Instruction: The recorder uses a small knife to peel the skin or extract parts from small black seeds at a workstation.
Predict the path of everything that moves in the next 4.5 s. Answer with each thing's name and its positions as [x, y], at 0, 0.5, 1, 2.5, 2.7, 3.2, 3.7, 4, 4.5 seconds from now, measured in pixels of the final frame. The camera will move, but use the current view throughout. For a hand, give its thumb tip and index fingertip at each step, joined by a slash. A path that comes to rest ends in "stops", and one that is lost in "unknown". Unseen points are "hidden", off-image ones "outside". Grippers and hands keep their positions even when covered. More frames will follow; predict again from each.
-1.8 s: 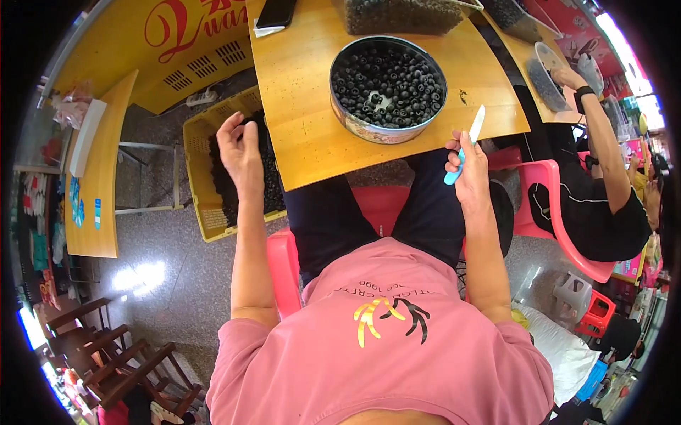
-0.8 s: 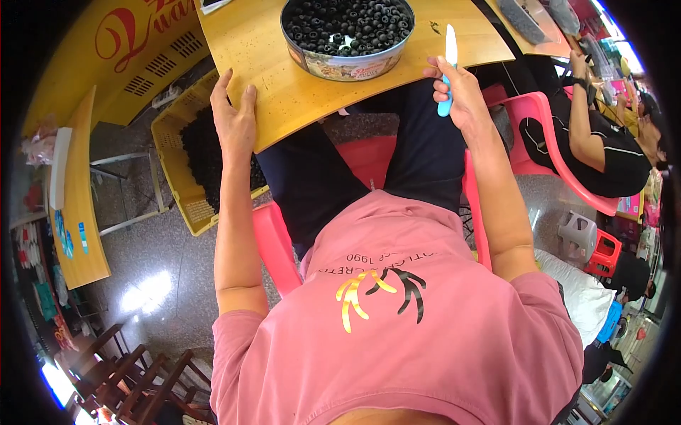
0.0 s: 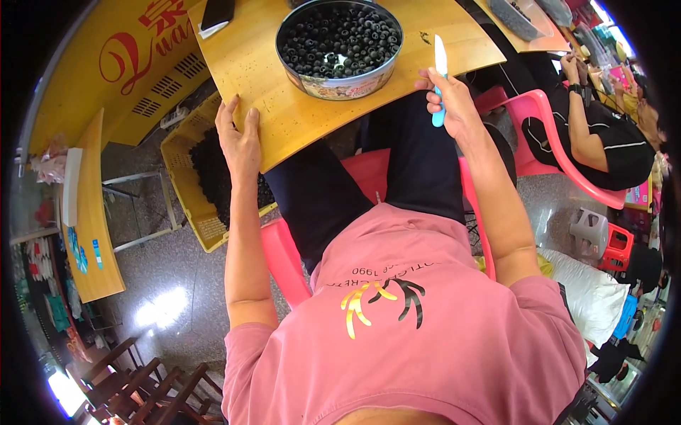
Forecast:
small knife with blue handle: [439, 82] [440, 85] [439, 86] [385, 7] [380, 6] [369, 9] [371, 11] [361, 21] [363, 25]
small black seed: hidden hidden hidden [360, 22] [355, 21] [346, 27] [340, 22] [347, 23] [347, 25]
left hand: [253, 110]/[238, 97] [250, 110]/[226, 94] [324, 59]/[328, 56] [360, 30]/[354, 18] [354, 30]/[348, 19] [342, 39]/[340, 26] [341, 25]/[339, 21] [348, 26]/[346, 23] [347, 29]/[344, 25]
right hand: [430, 69]/[421, 74] [431, 73]/[420, 79] [432, 78]/[420, 84] [370, 11]/[369, 18] [365, 10]/[363, 17] [354, 14]/[355, 20] [358, 17]/[353, 24] [366, 23]/[359, 13] [368, 26]/[359, 14]

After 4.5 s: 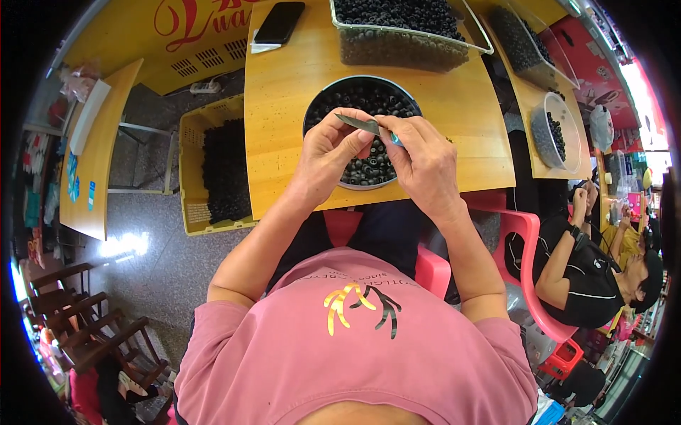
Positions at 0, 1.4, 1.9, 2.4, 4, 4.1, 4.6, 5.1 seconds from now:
small knife with blue handle: [385, 133] [421, 123] [430, 128] [426, 132] [412, 124] [414, 124] [394, 133] [392, 134]
small black seed: [371, 125] [249, 112] hidden hidden hidden hidden hidden hidden
left hand: [369, 132]/[370, 123] [251, 122]/[246, 112] [338, 134]/[340, 134] [359, 134]/[361, 126] [381, 141]/[382, 129] [380, 141]/[381, 129] [368, 133]/[369, 124] [372, 140]/[371, 132]
right hand: [390, 135]/[387, 121] [406, 127]/[399, 125] [418, 131]/[410, 128] [413, 136]/[405, 131] [392, 128]/[387, 124] [393, 128]/[389, 124] [391, 138]/[394, 127] [395, 138]/[395, 125]

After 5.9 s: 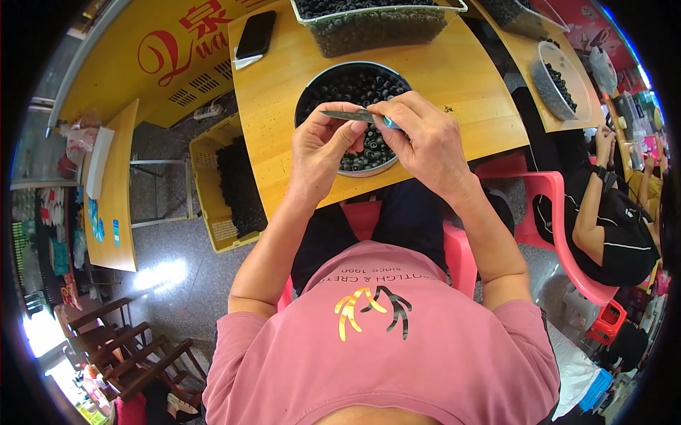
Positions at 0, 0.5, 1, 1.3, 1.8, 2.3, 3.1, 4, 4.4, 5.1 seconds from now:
small knife with blue handle: [381, 119] [382, 118] [385, 106] [392, 106] [396, 107] [376, 122] [390, 111] [378, 123] [386, 112] [424, 105]
left hand: [359, 121]/[359, 111] [362, 124]/[361, 111] [362, 125]/[360, 114] [362, 127]/[359, 111] [359, 129]/[356, 115] [353, 126]/[352, 114] [357, 132]/[356, 119] [351, 133]/[350, 121] [356, 135]/[355, 124] [247, 132]/[237, 120]
right hand: [383, 122]/[380, 109] [384, 122]/[380, 107] [381, 116]/[380, 106] [375, 111]/[368, 113] [376, 113]/[372, 112] [380, 125]/[373, 110] [370, 119]/[370, 123] [382, 124]/[380, 113] [369, 123]/[366, 123] [408, 109]/[402, 112]

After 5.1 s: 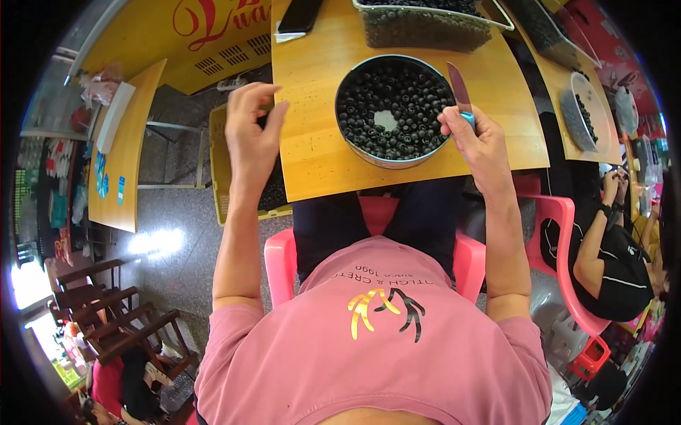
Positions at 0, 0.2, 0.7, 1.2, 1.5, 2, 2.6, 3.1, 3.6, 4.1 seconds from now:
small knife with blue handle: [465, 109] [467, 112] [461, 114] [439, 111] [447, 107] [450, 106] [423, 118] [422, 119] [435, 108] [431, 112]
small black seed: hidden hidden [411, 108] [408, 99] [409, 101] [412, 109] [401, 105] [400, 109] [399, 119] [400, 122]
left hand: [283, 103]/[275, 88] [393, 124]/[395, 116] [406, 113]/[409, 101] [407, 111]/[405, 91] [407, 112]/[405, 93] [408, 117]/[409, 103] [398, 112]/[399, 102] [396, 115]/[397, 102] [396, 128]/[398, 116] [395, 134]/[397, 117]
right hand: [450, 110]/[442, 112] [451, 112]/[444, 112] [445, 114]/[438, 114] [425, 108]/[411, 109] [428, 108]/[419, 105] [425, 108]/[422, 105] [421, 120]/[425, 110] [425, 121]/[424, 108] [421, 113]/[422, 120] [411, 112]/[406, 119]

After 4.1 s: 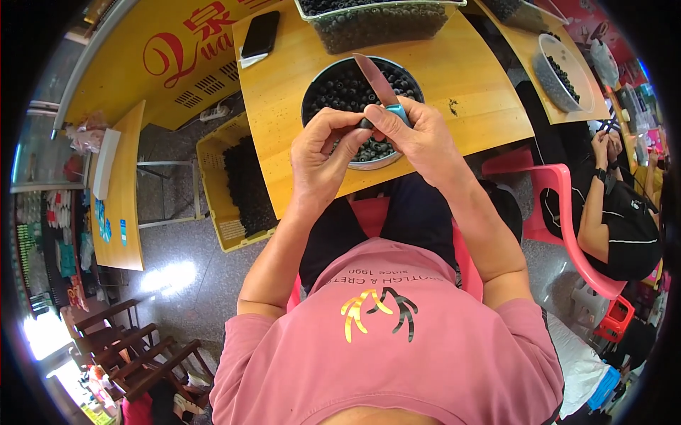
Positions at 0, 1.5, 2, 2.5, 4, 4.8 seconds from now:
small knife with blue handle: [393, 106] [424, 99] [416, 92] [416, 91] [395, 99] [404, 97]
small black seed: hidden hidden [387, 104] [382, 107] [365, 109] [370, 113]
left hand: [363, 135]/[362, 119] [366, 124]/[367, 115] [388, 113]/[384, 94] [379, 115]/[381, 104] [362, 116]/[361, 106] [371, 124]/[368, 110]
right hand: [372, 112]/[371, 119] [406, 102]/[402, 109] [395, 101]/[390, 102] [395, 101]/[391, 102] [387, 107]/[390, 107] [383, 104]/[380, 113]

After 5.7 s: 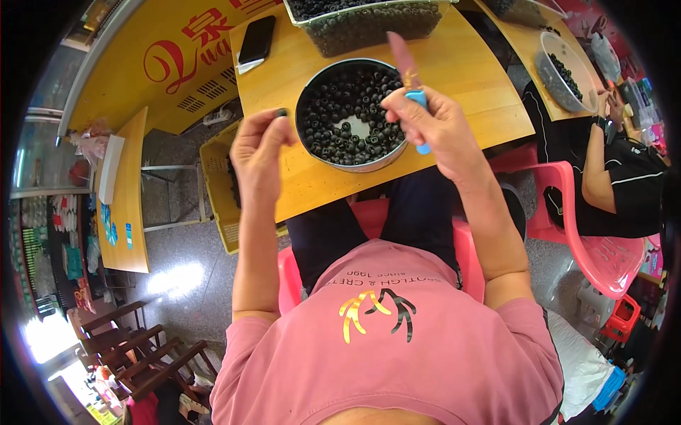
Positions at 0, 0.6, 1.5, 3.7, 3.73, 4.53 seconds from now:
small knife with blue handle: [414, 93] [407, 97] [396, 102] [378, 120] [378, 120] [377, 100]
left hand: [281, 122]/[280, 114] [342, 126]/[340, 121] [368, 116]/[364, 101] [359, 119]/[361, 113] [358, 118]/[361, 113] [355, 120]/[354, 111]

